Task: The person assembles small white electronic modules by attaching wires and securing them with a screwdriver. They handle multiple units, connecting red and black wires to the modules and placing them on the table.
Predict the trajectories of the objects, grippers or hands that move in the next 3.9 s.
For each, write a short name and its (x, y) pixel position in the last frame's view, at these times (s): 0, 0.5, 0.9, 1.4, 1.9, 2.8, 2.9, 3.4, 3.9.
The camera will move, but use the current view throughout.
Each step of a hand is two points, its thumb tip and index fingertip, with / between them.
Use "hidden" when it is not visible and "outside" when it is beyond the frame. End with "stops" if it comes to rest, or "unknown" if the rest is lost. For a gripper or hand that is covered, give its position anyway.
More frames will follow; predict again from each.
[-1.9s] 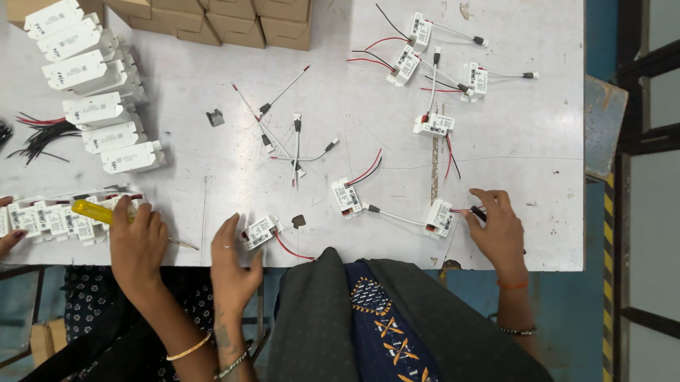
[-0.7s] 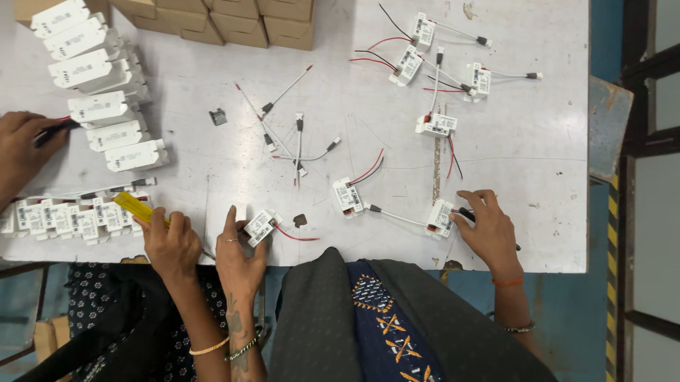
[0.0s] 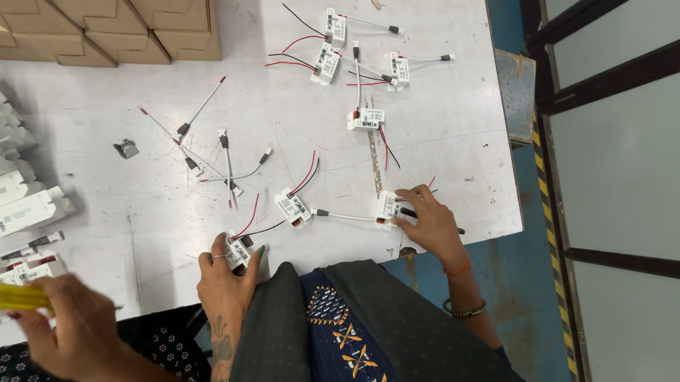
white module with red and black wires: (236, 253) (236, 252) (250, 246) (261, 231) (287, 202) stops
white module with red and black wires: (292, 207) (292, 207) (292, 207) (323, 192) (310, 199) stops
white module with wires and connector cable: (388, 209) (373, 185) (375, 128) stops
black screwdriver: (428, 220) (402, 195) (350, 174) (367, 203) (351, 205) (376, 200) (379, 198) (376, 201) (375, 205)
white cable with black connector: (201, 108) (201, 108) (201, 108) (201, 108) (201, 108) (201, 108) (201, 108) (211, 91) (212, 99)
left hand: (260, 253)/(222, 235) (258, 256)/(217, 235) (265, 254)/(230, 233) (280, 234)/(246, 220) (279, 207)/(266, 189) (154, 114)/(151, 111) (163, 113)/(161, 110) (212, 81)/(201, 73) (207, 95)/(206, 89)
right hand: (394, 221)/(398, 194) (363, 196)/(376, 165) (315, 178)/(314, 160) (328, 204)/(325, 178) (314, 206)/(312, 178) (345, 196)/(346, 180) (348, 194)/(350, 178) (345, 195)/(347, 179) (343, 201)/(344, 185)

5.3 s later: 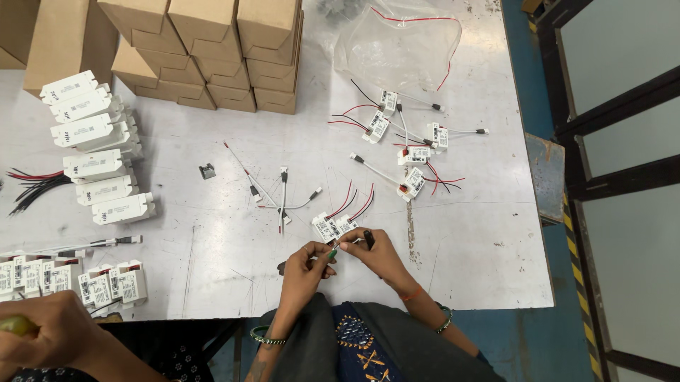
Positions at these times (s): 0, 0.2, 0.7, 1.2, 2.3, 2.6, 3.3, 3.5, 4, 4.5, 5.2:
white module with red and black wires: (345, 226) (345, 226) (345, 226) (345, 226) (345, 226) (345, 226) (345, 226) (345, 226) (345, 226) (355, 226) (386, 193)
black screwdriver: (371, 246) (373, 255) (373, 257) (401, 239) (373, 239) (373, 237) (372, 232) (373, 232) (426, 226) (382, 244) (404, 219)
white cable with black connector: (322, 254) (322, 255) (321, 254) (331, 252) (338, 253) (338, 252) (341, 249) (341, 249) (342, 253) (347, 261) (372, 240)
left hand: (328, 254)/(333, 254) (329, 255)/(334, 256) (328, 253)/(332, 252) (341, 254)/(340, 260) (347, 249)/(346, 258) (347, 249)/(345, 253) (350, 246)/(349, 249) (351, 243)/(351, 247) (337, 258)/(337, 252) (338, 267)/(343, 263) (259, 227)/(259, 221)
right hand: (341, 246)/(340, 244) (344, 248)/(341, 247) (344, 247)/(343, 247) (437, 217)/(402, 239) (392, 222)/(382, 244) (390, 223)/(381, 245) (389, 219)/(379, 241) (391, 218)/(381, 240) (426, 209)/(418, 222) (349, 236)/(357, 222) (378, 204)/(382, 194)

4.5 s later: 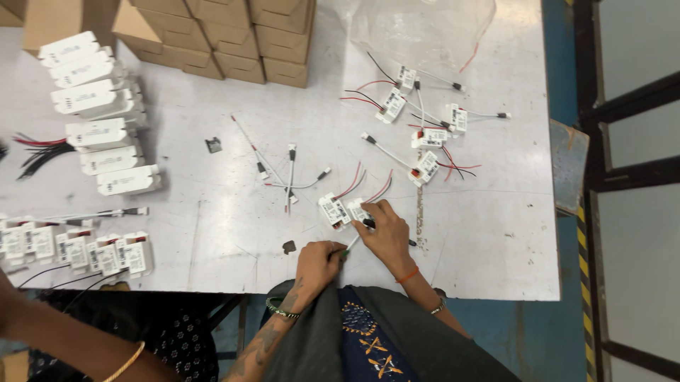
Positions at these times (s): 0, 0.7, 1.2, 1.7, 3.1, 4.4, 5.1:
white module with red and black wires: (360, 211) (394, 176) stops
black screwdriver: (387, 231) (412, 208) (412, 223) (382, 235) (391, 231) (371, 231) (370, 229)
white cable with black connector: (350, 246) (377, 223) (390, 205) stops
white cable with black connector: (291, 175) (291, 175) (294, 168) (309, 215) (338, 229) (320, 237) (319, 234)
left hand: (340, 251)/(346, 247) (261, 207)/(262, 201) (288, 201)/(299, 193) (324, 203)/(331, 191) (346, 231)/(346, 228) (322, 236)/(323, 233) (324, 230)/(323, 228)
right hand: (353, 221)/(362, 207) (385, 190)/(390, 180) (388, 206)/(390, 197) (358, 219)/(358, 210) (362, 221)/(360, 219) (345, 227)/(345, 214) (346, 225)/(344, 213)

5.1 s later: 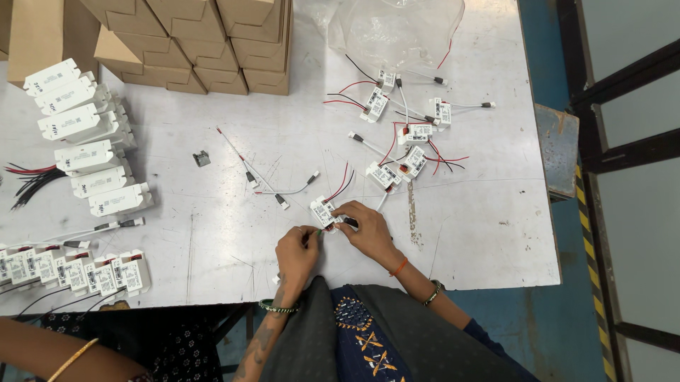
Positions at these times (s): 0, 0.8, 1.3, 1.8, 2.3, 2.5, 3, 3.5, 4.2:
white module with red and black wires: (324, 212) (327, 207) (327, 207) (327, 207) (327, 207) (327, 207) (327, 207) (327, 208) (343, 196)
black screwdriver: (361, 227) (350, 214) (342, 220) (338, 215) (339, 210) (339, 209) (335, 217) (358, 212) (377, 213)
white cable with black connector: (313, 237) (315, 238) (314, 234) (311, 228) (311, 224) (311, 223) (310, 225) (312, 237) (326, 234)
left hand: (317, 233)/(316, 230) (323, 232)/(323, 235) (323, 230)/(324, 233) (324, 227)/(325, 229) (324, 224)/(324, 226) (326, 223)/(326, 225) (325, 223)/(324, 225) (321, 237)/(321, 231) (308, 246)/(309, 237)
right hand: (337, 225)/(334, 214) (354, 194)/(356, 222) (347, 210)/(354, 229) (350, 202)/(354, 221) (353, 198)/(355, 217) (356, 194)/(357, 216) (339, 209)/(347, 225) (323, 222)/(326, 201) (356, 215)/(340, 192)

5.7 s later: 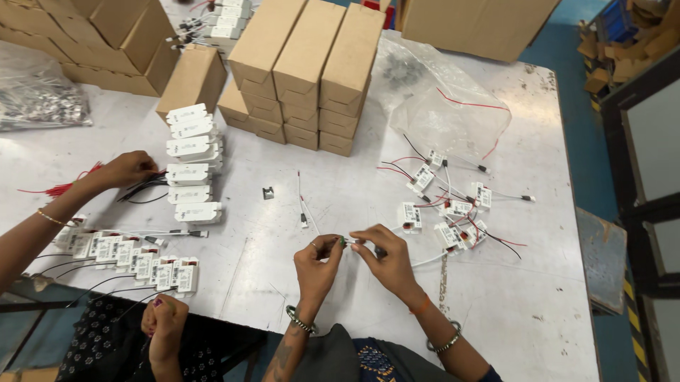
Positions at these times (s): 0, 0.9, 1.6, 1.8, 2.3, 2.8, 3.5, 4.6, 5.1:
black screwdriver: (381, 253) (406, 263) (411, 271) (411, 272) (423, 239) (408, 256) (404, 253) (377, 249) hidden
curved white cable with black connector: (338, 244) (346, 266) (351, 270) (353, 270) (360, 268) (356, 267) (293, 246) (289, 223) (289, 223)
bunch of white modules: (191, 132) (191, 132) (191, 132) (191, 132) (191, 132) (191, 132) (191, 132) (196, 115) (201, 114)
left hand: (339, 241)/(338, 236) (363, 260)/(360, 257) (367, 264)/(370, 254) (370, 264)/(372, 256) (373, 261)/(378, 255) (370, 264)/(371, 258) (292, 231)/(290, 229) (224, 113)/(176, 94) (223, 101)/(195, 85)
right hand: (354, 247)/(352, 234) (374, 259)/(372, 251) (376, 260)/(377, 253) (379, 260)/(380, 255) (399, 227)/(397, 239) (379, 256)/(383, 257) (383, 251)/(387, 248) (357, 246)/(364, 221) unknown

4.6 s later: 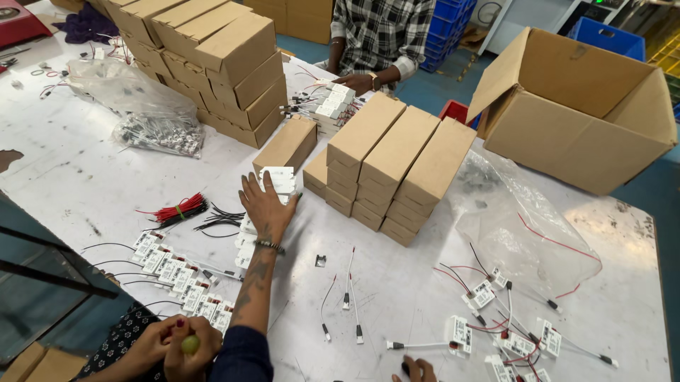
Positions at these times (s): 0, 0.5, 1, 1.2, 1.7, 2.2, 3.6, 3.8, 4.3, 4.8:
black screwdriver: (407, 369) hidden hidden hidden (453, 354) outside (441, 369) stops
bunch of white modules: (274, 189) (279, 183) (279, 183) (279, 178) (338, 269) (372, 381) outside outside outside outside
left hand: (298, 191)/(264, 167) (300, 177)/(282, 159) (294, 180)/(284, 161) (293, 177)/(283, 156) (329, 250)/(342, 242) (360, 343)/(385, 353) (386, 375)/(389, 380) (374, 372)/(379, 364) (349, 366)/(355, 358) outside

